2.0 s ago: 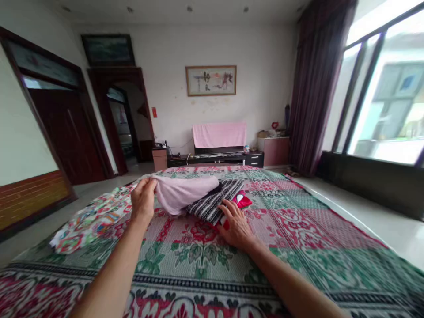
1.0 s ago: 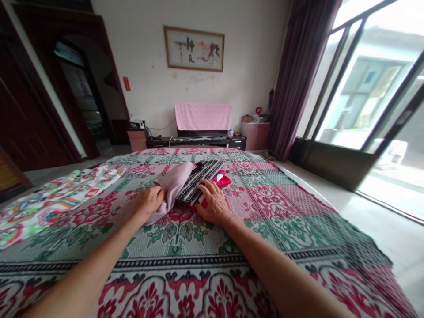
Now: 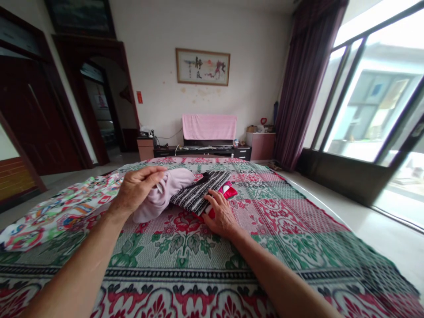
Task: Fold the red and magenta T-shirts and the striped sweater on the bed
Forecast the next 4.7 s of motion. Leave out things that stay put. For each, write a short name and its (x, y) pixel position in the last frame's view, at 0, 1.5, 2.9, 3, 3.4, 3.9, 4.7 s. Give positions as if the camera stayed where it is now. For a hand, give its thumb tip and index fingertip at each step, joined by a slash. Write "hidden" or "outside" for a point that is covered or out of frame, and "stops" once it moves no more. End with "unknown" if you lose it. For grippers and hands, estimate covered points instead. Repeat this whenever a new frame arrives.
pale pink garment: (162, 192) (165, 198) (164, 208) (157, 210) (129, 174) (120, 185) (105, 203)
left hand: (162, 176)/(164, 172) (127, 167)/(126, 169) (149, 190)/(162, 176) (139, 192)/(154, 186) (114, 126)/(121, 121) unknown
right hand: (206, 215)/(204, 198) (224, 170)/(220, 173) (213, 196)/(212, 190) (212, 204)/(208, 195) (212, 208)/(207, 198) stops

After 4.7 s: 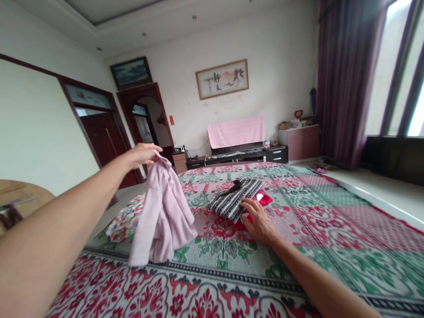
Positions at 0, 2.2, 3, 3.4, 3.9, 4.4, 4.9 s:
pale pink garment: (163, 210) (136, 209) stops
left hand: (157, 153)/(160, 149) (160, 204)/(163, 200) (223, 215)/(224, 197) (221, 206)/(211, 199) (217, 203)/(213, 194) (214, 198)/(217, 193) (234, 225)/(251, 227)
right hand: (245, 216)/(239, 207) (244, 216)/(239, 206) (247, 214)/(244, 199) (247, 213)/(254, 199) (240, 218)/(243, 197) (250, 205)/(247, 195) (255, 195)/(251, 190)

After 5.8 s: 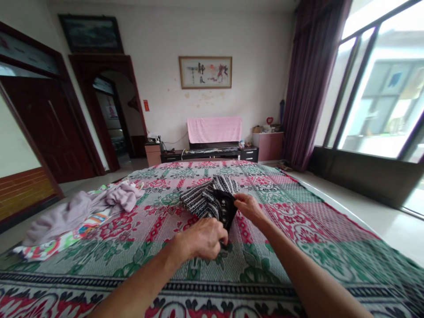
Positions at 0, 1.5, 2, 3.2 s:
black and white striped sweater: (210, 201) (210, 203) (214, 188) (192, 196)
left hand: (215, 243)/(225, 246) (200, 248)/(210, 244) (172, 203)/(186, 201) unknown
right hand: (237, 204)/(232, 202) (227, 202)/(221, 198) (251, 176)/(245, 170) (243, 94)/(239, 100)

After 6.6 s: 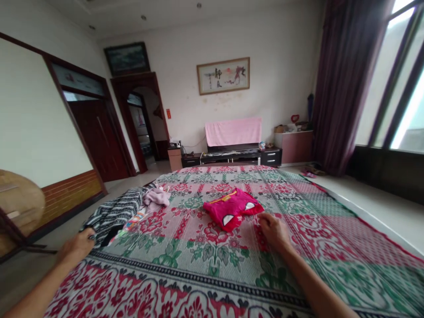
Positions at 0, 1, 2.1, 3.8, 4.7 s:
black and white striped sweater: hidden (110, 213) (103, 220) stops
magenta T-shirt with cartoon eyes: (233, 208) (233, 208) (233, 207) (208, 230) (209, 210)
right hand: (263, 219)/(258, 217) (262, 219)/(259, 217) (263, 219)/(257, 217) (222, 209)/(216, 207) (241, 189)/(238, 188)

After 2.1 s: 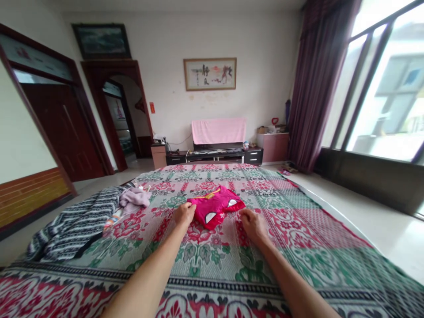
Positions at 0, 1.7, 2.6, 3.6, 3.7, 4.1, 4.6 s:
magenta T-shirt with cartoon eyes: (216, 205) (187, 230) (187, 210) (189, 217) (189, 217) (186, 221) (178, 167)
left hand: (195, 204)/(194, 210) (178, 237)/(185, 233) (155, 199)/(159, 198) (153, 213)/(165, 202) (152, 214)/(164, 205) (153, 218)/(164, 209) (143, 139)/(152, 134)
right hand: (244, 215)/(239, 214) (204, 207)/(198, 206) (223, 186)/(220, 186) (225, 191)/(223, 190) (225, 191)/(223, 188) (225, 199)/(220, 199) (220, 135)/(215, 132)

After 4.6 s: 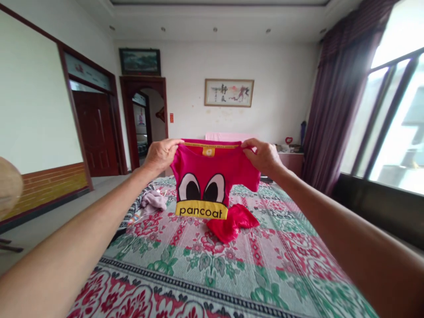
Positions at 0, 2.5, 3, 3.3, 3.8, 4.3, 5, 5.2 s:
magenta T-shirt with cartoon eyes: (207, 178) (126, 201) (117, 207) (116, 208) stops
red T-shirt: (232, 223) (232, 223) (232, 223) (232, 223) (232, 223) (238, 221) (231, 245) (227, 248)
left hand: (179, 150)/(186, 147) (105, 200)/(104, 195) (80, 223)/(87, 220) unknown
right hand: (245, 154)/(240, 150) (267, 230)/(263, 228) (267, 230)/(262, 228) (265, 231)/(260, 228) (241, 238)/(232, 222) (239, 235)/(234, 228) (233, 234)/(228, 236) (248, 239)/(251, 244)

